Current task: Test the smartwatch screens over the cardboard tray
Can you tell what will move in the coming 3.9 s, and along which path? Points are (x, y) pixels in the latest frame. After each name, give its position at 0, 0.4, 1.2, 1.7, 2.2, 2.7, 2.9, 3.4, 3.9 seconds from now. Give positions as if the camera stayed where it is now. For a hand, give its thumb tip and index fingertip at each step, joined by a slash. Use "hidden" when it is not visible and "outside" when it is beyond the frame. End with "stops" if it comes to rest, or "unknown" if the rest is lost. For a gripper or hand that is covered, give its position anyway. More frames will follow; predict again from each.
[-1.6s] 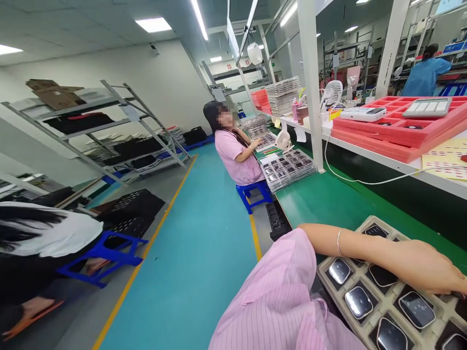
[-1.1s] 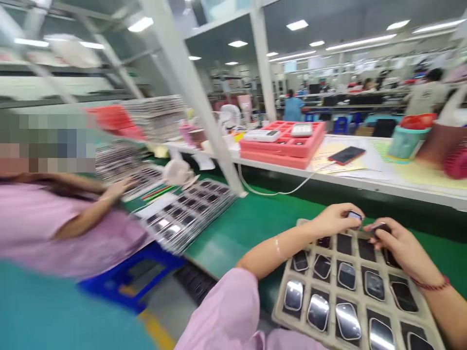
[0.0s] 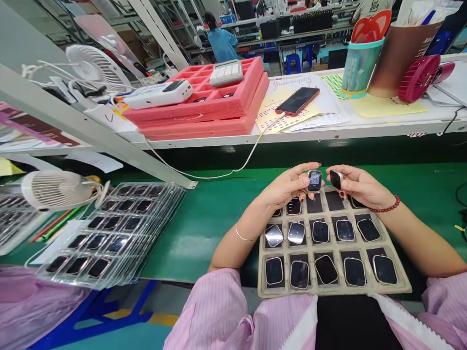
left hand: (313, 180)/(320, 166) (315, 187)/(318, 170) (318, 185)/(317, 176) (317, 183)/(317, 179) (317, 183)/(317, 179) (318, 178)/(316, 180) (319, 183)/(315, 175) stops
right hand: (338, 184)/(328, 172) (332, 183)/(323, 168) (331, 184)/(325, 173) (329, 183)/(324, 178) (328, 184)/(324, 180) (332, 179)/(326, 179) (328, 191)/(323, 174) (329, 191)/(325, 179) (330, 188)/(320, 178)

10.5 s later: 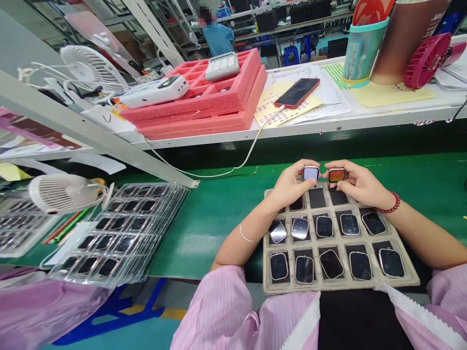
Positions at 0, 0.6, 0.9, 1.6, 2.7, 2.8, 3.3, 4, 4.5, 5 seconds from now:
right hand: (335, 185)/(324, 169) (334, 186)/(323, 169) (335, 186)/(323, 170) (332, 186)/(323, 171) (333, 179)/(326, 174) (333, 180)/(326, 174) (331, 184)/(328, 179) (333, 181)/(323, 175) (331, 184)/(324, 175) (332, 186)/(327, 178)

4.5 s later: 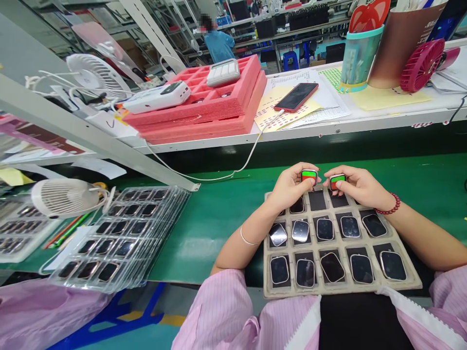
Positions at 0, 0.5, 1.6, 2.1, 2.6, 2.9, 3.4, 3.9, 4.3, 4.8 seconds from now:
rose-gold square smartwatch: (309, 177) (311, 176) (309, 177) (310, 176) (310, 175) (310, 174) (302, 159) (313, 173) (313, 177) (314, 178)
rose-gold square smartwatch: (337, 182) (340, 180) (334, 180) (335, 180) (334, 180) (335, 177) (347, 161) (337, 173) (339, 178) (337, 179)
left hand: (321, 182)/(318, 172) (321, 181)/(320, 171) (320, 185)/(319, 170) (320, 181)/(319, 168) (317, 184)/(317, 166) (317, 187)/(317, 164) (296, 154)/(316, 163) (320, 186)/(318, 163) stops
right hand: (331, 186)/(324, 178) (332, 188)/(327, 180) (332, 190)/(323, 175) (332, 188)/(323, 175) (333, 189)/(321, 174) (332, 190)/(322, 167) (354, 151)/(329, 169) (333, 187)/(327, 166) (331, 190)/(328, 176) (331, 191)/(327, 178)

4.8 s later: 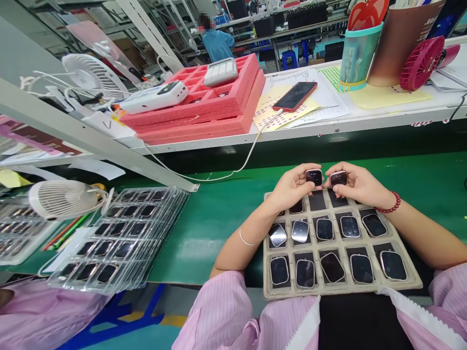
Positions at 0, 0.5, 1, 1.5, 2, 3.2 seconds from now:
rose-gold square smartwatch: (314, 178) (314, 178) (314, 178) (312, 181) (313, 178) (304, 173)
left hand: (320, 185)/(322, 169) (319, 187)/(322, 171) (321, 186)/(322, 171) (323, 181)/(321, 176) (318, 186)/(322, 170) (308, 185)/(310, 163)

